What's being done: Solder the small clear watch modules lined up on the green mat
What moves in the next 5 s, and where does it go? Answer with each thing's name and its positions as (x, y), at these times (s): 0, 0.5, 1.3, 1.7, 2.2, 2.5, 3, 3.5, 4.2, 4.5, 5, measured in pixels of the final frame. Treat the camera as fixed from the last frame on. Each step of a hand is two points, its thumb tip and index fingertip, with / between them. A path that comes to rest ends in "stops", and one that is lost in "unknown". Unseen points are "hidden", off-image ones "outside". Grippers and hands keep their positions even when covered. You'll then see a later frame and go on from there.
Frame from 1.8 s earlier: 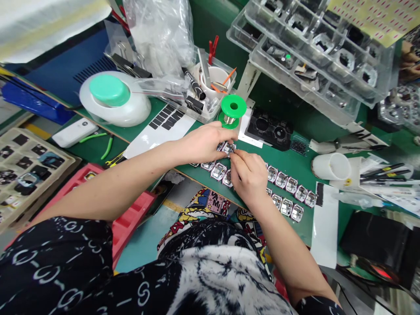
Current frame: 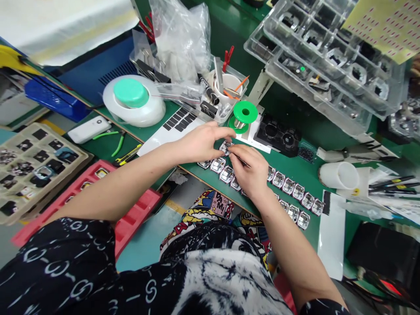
thin dark tweezers: (239, 159) (236, 164) (235, 164) (234, 164) (237, 164) (234, 166) (238, 165) (248, 159) (233, 181) (223, 178) (215, 179)
left hand: (222, 151)/(235, 140) (222, 150)/(236, 139) (222, 150)/(233, 142) (221, 150)/(233, 141) (222, 151)/(234, 142) (222, 149)/(233, 142) (223, 151)/(234, 143) (223, 151)/(234, 143) (201, 165)/(213, 148) stops
right hand: (233, 154)/(226, 150) (230, 157)/(223, 150) (229, 158)/(222, 150) (229, 159)/(222, 151) (232, 159)/(227, 151) (228, 160)/(224, 152) (232, 159)/(227, 151) (242, 153)/(237, 150) (224, 176)/(216, 170) (214, 174)/(206, 168) (208, 174)/(200, 166)

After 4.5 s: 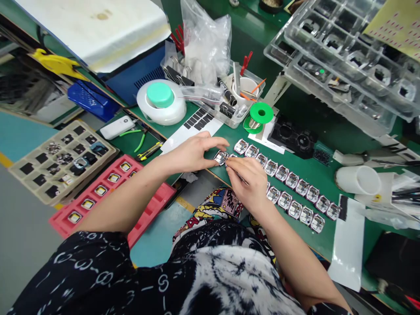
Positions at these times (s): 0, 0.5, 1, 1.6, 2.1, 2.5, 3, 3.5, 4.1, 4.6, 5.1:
thin dark tweezers: (238, 174) (230, 175) (230, 175) (230, 175) (230, 178) (232, 176) (229, 176) (238, 169) (250, 179) (244, 180) (240, 183)
left hand: (217, 161)/(231, 146) (218, 161)/(230, 147) (218, 161)/(229, 148) (218, 161)/(229, 150) (217, 160)/(229, 150) (218, 160)/(229, 151) (218, 161)/(228, 151) (218, 161)/(228, 151) (219, 162)/(232, 151) (229, 165)/(241, 154) (230, 165)/(241, 155)
right hand: (230, 170)/(224, 164) (224, 170)/(218, 162) (224, 170)/(218, 162) (224, 169)/(218, 161) (224, 171)/(217, 161) (226, 171)/(220, 161) (224, 171)/(217, 161) (231, 163)/(226, 160) (240, 174)/(236, 167) (237, 175)/(231, 167) (234, 177)/(230, 167)

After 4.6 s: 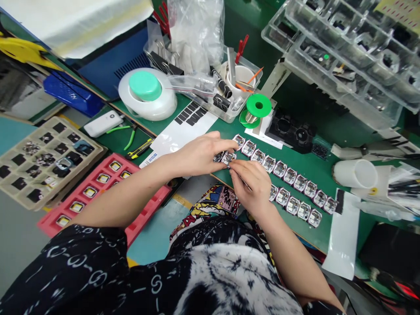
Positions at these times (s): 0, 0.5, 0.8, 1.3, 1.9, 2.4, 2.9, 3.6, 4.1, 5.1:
thin dark tweezers: (241, 179) (237, 181) (242, 182) (236, 183) (252, 186) (253, 191) (249, 194) (248, 195) (252, 197) (262, 202)
left hand: (226, 162)/(238, 151) (226, 162)/(238, 152) (226, 162)/(237, 153) (225, 162)/(237, 152) (226, 163)/(238, 152) (235, 173)/(249, 162) (235, 172)/(248, 162) (235, 172)/(248, 163) (236, 171)/(248, 163) (246, 180)/(260, 171)
right hand: (233, 173)/(227, 165) (231, 175)/(226, 165) (234, 175)/(231, 165) (231, 175)/(226, 165) (243, 180)/(239, 171) (243, 186)/(240, 177) (241, 187)/(237, 177) (241, 187)/(238, 178) (244, 187)/(242, 179) (251, 195)/(250, 186)

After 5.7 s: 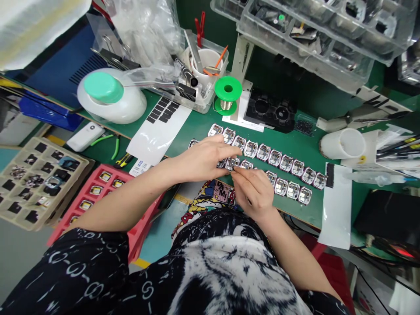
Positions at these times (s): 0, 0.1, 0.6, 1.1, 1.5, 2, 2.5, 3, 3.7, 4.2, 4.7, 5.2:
thin dark tweezers: (243, 191) (243, 191) (248, 189) (241, 191) (248, 190) (264, 194) (259, 196) (255, 199) (258, 198) (257, 199) (264, 198) (276, 205)
left hand: (227, 168)/(240, 157) (227, 168)/(239, 156) (228, 168)/(239, 157) (229, 168)/(238, 158) (228, 168)/(239, 158) (232, 171)/(243, 159) (242, 173)/(256, 161) (242, 172)/(255, 161) (244, 173)/(254, 163) (244, 173)/(254, 164) (243, 173)/(254, 164) (251, 180)/(268, 168)
right hand: (235, 183)/(229, 173) (236, 183)/(230, 173) (239, 181)/(237, 172) (235, 181)/(230, 172) (239, 181)/(235, 172) (252, 185)/(251, 178) (249, 187)/(246, 179) (246, 188)/(244, 179) (249, 187)/(248, 178) (248, 188)/(247, 179) (254, 187)/(253, 179) (264, 196)/(264, 189)

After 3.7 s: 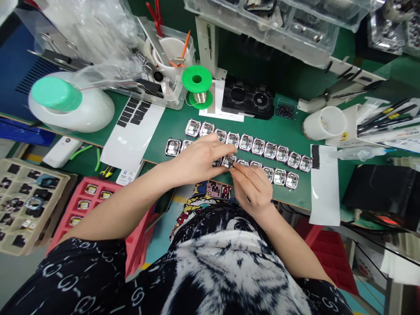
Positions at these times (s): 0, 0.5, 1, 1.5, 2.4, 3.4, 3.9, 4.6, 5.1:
thin dark tweezers: (242, 189) (242, 190) (248, 188) (261, 194) (254, 196) (253, 196) (268, 196) (271, 197) (267, 200)
left hand: (227, 166)/(236, 154) (227, 166)/(236, 156) (226, 166)/(236, 156) (234, 172)/(250, 157) (239, 173)/(251, 162) (239, 173)/(250, 163) (240, 174)/(252, 162) (252, 176)/(266, 165) (253, 174)/(266, 164)
right hand: (234, 180)/(230, 171) (233, 181)/(228, 172) (238, 179)/(235, 171) (250, 186)/(247, 180) (245, 187)/(242, 179) (245, 186)/(243, 179) (256, 186)/(256, 179) (260, 188)/(259, 183) (257, 189)/(255, 182)

